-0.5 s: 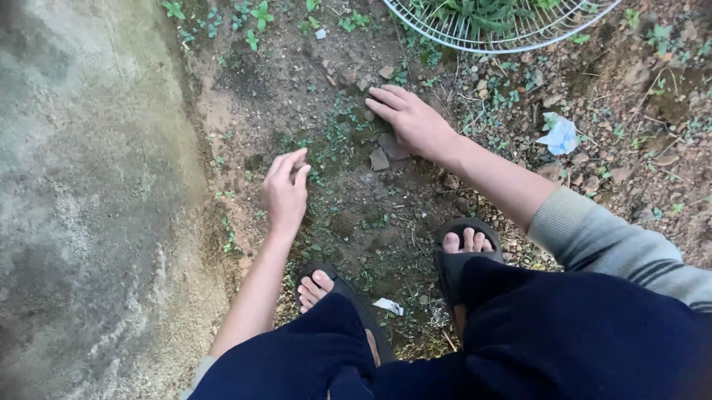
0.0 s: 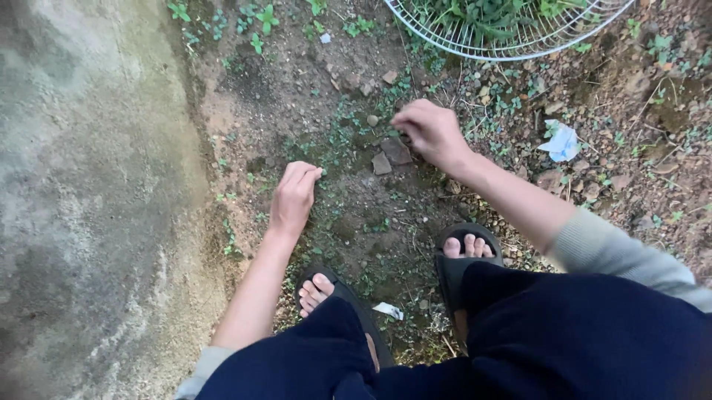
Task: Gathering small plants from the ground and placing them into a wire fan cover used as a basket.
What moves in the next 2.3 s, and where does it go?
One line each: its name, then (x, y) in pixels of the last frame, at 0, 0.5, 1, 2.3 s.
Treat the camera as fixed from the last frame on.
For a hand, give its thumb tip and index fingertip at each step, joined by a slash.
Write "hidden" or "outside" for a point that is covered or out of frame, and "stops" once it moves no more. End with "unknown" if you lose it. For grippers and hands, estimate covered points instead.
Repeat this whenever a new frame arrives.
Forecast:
left hand: (316, 174)/(319, 168) (304, 79)/(307, 80) unknown
right hand: (402, 125)/(393, 120) (441, 54)/(439, 34) (424, 111)/(418, 97) (434, 63)/(416, 22)

